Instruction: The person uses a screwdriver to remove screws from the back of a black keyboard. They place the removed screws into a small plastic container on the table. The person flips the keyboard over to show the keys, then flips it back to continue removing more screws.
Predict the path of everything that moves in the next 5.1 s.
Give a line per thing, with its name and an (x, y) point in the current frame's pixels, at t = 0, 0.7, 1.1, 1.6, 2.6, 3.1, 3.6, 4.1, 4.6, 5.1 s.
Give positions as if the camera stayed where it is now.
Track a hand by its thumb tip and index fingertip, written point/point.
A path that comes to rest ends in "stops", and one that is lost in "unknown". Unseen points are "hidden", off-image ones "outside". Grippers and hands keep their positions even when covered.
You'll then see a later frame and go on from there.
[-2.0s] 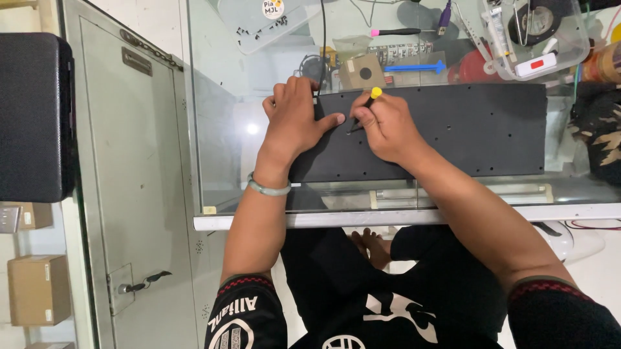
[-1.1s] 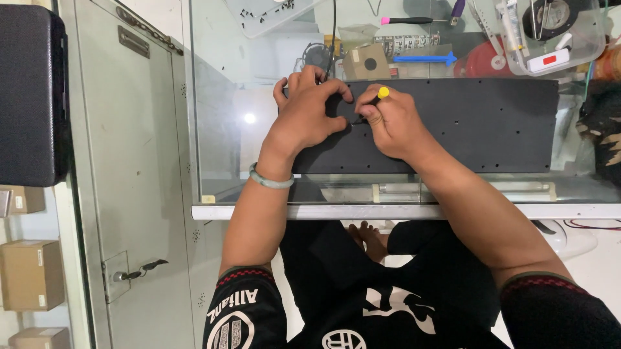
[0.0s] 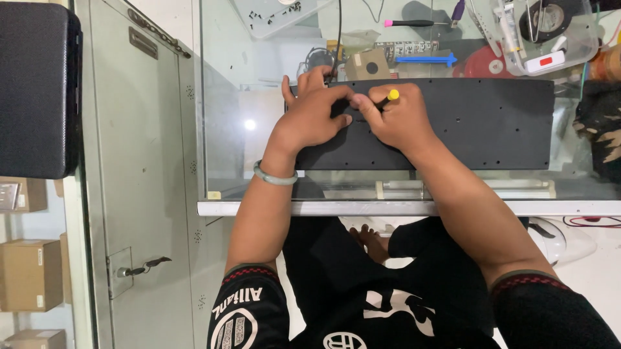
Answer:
black screwdriver with yellow cap: (379, 104) (388, 104) (424, 81) (426, 85) (517, 51) (434, 63) (403, 80) (397, 85) (394, 90) (383, 102)
left hand: (348, 121)/(350, 106) (348, 122)/(350, 110) (331, 102)/(335, 98) (233, 51)/(233, 41) (359, 62)/(370, 44) (387, 95)/(368, 75) (376, 116)/(375, 85) (368, 128)/(380, 82) (367, 127)/(373, 83) (357, 125)/(374, 81)
right hand: (355, 96)/(387, 118) (365, 101)/(372, 110) (401, 74)/(399, 74) (414, 74)/(415, 61) (512, 43)/(516, 13) (393, 94)/(411, 92) (382, 111)/(389, 107) (381, 112)/(377, 109) (380, 120)/(376, 115) (380, 132)/(379, 132)

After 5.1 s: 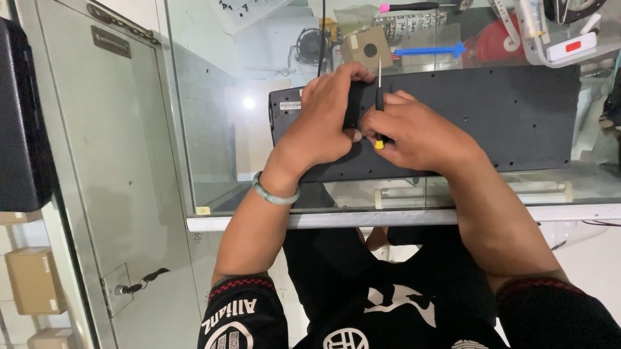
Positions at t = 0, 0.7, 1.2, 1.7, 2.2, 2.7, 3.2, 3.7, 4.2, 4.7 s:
black screwdriver with yellow cap: (379, 104) (364, 121) (383, 116) (415, 122) (396, 122) (390, 125) (386, 135) (374, 137) (375, 131) (382, 136)
left hand: (351, 133)/(367, 83) (352, 130)/(364, 80) (357, 135)/(363, 81) (362, 136)/(362, 83) (358, 137)/(364, 83) (358, 138)/(364, 86) (359, 135)/(364, 86) (350, 134)/(367, 90) (391, 171)/(376, 134) (397, 146)/(387, 140)
right hand: (378, 137)/(376, 138) (385, 144)/(372, 145) (389, 143)/(380, 146) (404, 125)/(375, 113) (389, 117)/(380, 130) (383, 124)/(375, 132) (374, 140)/(376, 144) (345, 156)/(385, 144) (344, 136)/(386, 141) (377, 133)/(378, 144)

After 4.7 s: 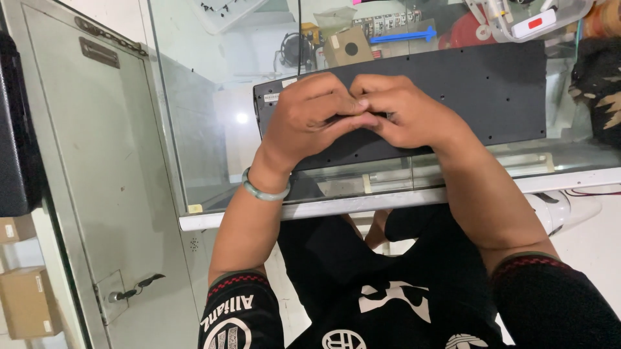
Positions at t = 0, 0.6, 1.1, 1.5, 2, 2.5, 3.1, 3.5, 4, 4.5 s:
black screwdriver with yellow cap: (359, 111) (358, 114) (362, 112) (364, 113) (363, 116) (372, 131) (376, 108) (406, 117) (380, 113) (355, 118)
left hand: (373, 116)/(363, 111) (370, 123)/(367, 108) (369, 111)/(374, 108) (374, 126)/(379, 127) (361, 110)/(374, 117) (354, 116)/(375, 134) (305, 65)/(321, 50) (342, 113)/(302, 53) (345, 113)/(309, 50) (339, 108)/(309, 54)
right hand: (355, 110)/(358, 122) (340, 119)/(366, 121) (352, 115)/(367, 125) (345, 116)/(363, 123) (361, 107)/(358, 127) (362, 122)/(373, 142) (363, 118)/(358, 117) (420, 125)/(404, 112) (410, 112)/(398, 120) (360, 116)/(373, 131)

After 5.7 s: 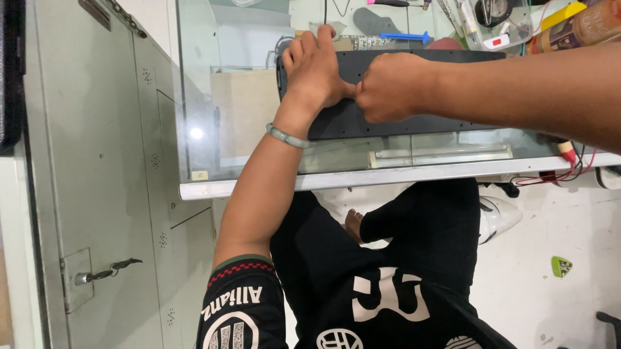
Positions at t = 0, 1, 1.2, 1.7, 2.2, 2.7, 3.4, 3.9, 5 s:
black screwdriver with yellow cap: (374, 90) (370, 89) (370, 89) (373, 91) (367, 88) (400, 82) (389, 174) (394, 168) (415, 66)
left hand: (358, 89)/(332, 39) (355, 91)/(335, 41) (359, 95)/(335, 38) (357, 90)/(332, 36) (360, 95)/(332, 40) (358, 92)/(331, 35) (332, 44)/(319, 30) (333, 44)/(319, 25) (391, 103)/(398, 81)
right hand: (393, 95)/(393, 102) (387, 91)/(388, 98) (369, 93)/(384, 96) (385, 93)/(394, 105) (372, 94)/(380, 100) (386, 82)/(407, 94) (381, 172)/(373, 164) (389, 171)/(383, 160) (403, 73)/(408, 77)

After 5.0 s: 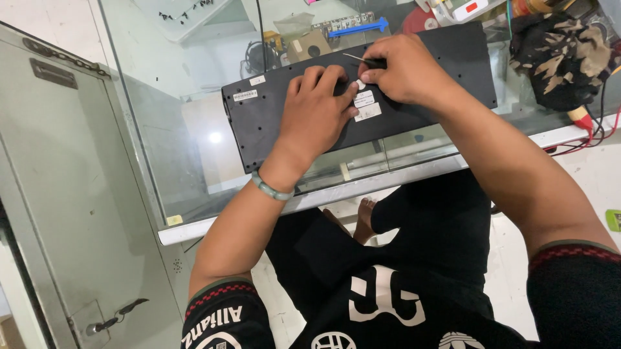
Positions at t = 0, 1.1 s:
black screwdriver with yellow cap: (374, 63) (394, 64)
right hand: (362, 74)/(368, 76) (390, 80)/(397, 62)

